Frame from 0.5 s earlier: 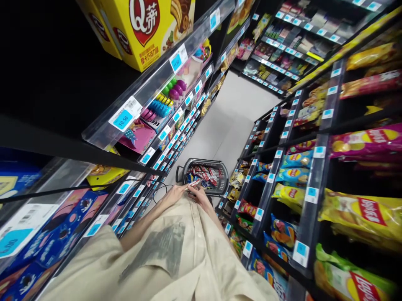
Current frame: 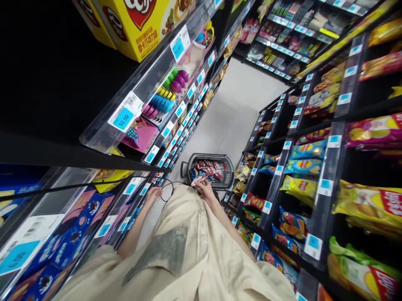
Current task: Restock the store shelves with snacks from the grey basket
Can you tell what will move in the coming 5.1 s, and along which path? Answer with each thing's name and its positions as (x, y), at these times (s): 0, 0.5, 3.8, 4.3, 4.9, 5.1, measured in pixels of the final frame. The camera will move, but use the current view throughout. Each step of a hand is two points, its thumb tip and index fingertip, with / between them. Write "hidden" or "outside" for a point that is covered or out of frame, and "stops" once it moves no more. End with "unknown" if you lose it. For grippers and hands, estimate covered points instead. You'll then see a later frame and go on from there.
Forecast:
small red and white candy packet: (200, 180) (198, 176) hidden (166, 158) stops
blue potato chip bag: hidden hidden (206, 167) (205, 172) (212, 170) (219, 171)
left hand: (164, 186)/(166, 190) (177, 172)/(175, 169) unknown
right hand: (195, 182)/(200, 179) (193, 179)/(200, 175) (181, 165)/(178, 165) (209, 185)/(208, 185) (209, 180)/(208, 180) (215, 180)/(214, 179)

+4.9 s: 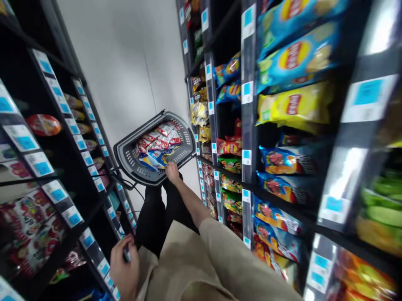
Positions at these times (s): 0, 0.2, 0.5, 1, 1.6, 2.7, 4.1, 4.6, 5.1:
blue potato chip bag: (158, 159) (164, 165) (191, 201) hidden outside (203, 233) (289, 164) (295, 170) (301, 171)
left hand: (132, 242)/(132, 237) (137, 261)/(141, 254) outside unknown
right hand: (166, 169)/(164, 170) (170, 174)/(168, 175) (200, 208)/(197, 201) unknown

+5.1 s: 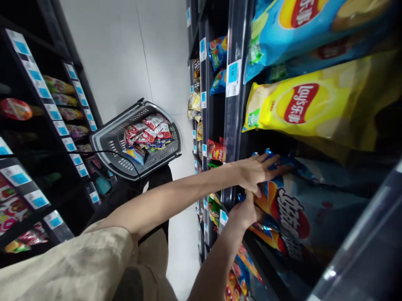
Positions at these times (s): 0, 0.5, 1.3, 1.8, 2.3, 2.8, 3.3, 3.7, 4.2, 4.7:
blue potato chip bag: (295, 213) (300, 215) (264, 190) stops
blue potato chip bag: (134, 156) (134, 156) (141, 154) (139, 158) (141, 157) (139, 159) (121, 196) outside (100, 285) (125, 294)
left hand: (259, 190)/(288, 167) (269, 199)/(296, 177) (135, 151)/(132, 149) (123, 165)/(124, 159) (128, 157)/(129, 157) (124, 167)/(126, 164) (2, 288)/(25, 275) unknown
right hand: (250, 186)/(249, 183) (248, 200)/(255, 206) (151, 203)/(156, 192) (147, 202)/(153, 192) (145, 198)/(151, 190) (144, 199)/(150, 191) (88, 270)/(114, 251) unknown

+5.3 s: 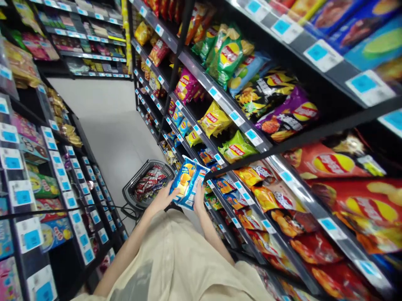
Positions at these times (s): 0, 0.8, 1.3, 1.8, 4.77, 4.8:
blue potato chip bag: (188, 183) (183, 168) (187, 166) (182, 168) (215, 197) (215, 197)
left hand: (179, 189)/(176, 180) (180, 176)/(174, 168) (183, 171)/(179, 165) (178, 173)/(172, 165) (202, 199)/(199, 198) (203, 199)/(200, 197)

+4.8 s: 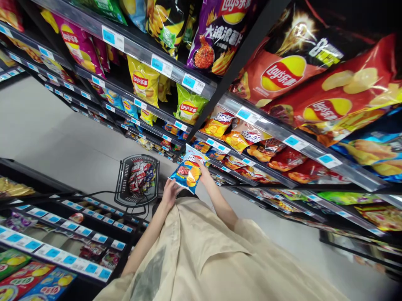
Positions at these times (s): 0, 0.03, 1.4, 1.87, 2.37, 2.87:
blue potato chip bag: (190, 170) (190, 170) (193, 182) (197, 175) (182, 177) (184, 186)
left hand: (176, 179)/(175, 178) (178, 179)/(176, 178) (184, 176)/(184, 172) (183, 177)/(184, 174) (169, 181)/(168, 176) (167, 186)/(167, 181)
right hand: (194, 159)/(195, 158) (195, 159)/(195, 158) (193, 187)/(193, 186) (200, 180)/(197, 177) (188, 182)/(181, 181) unknown

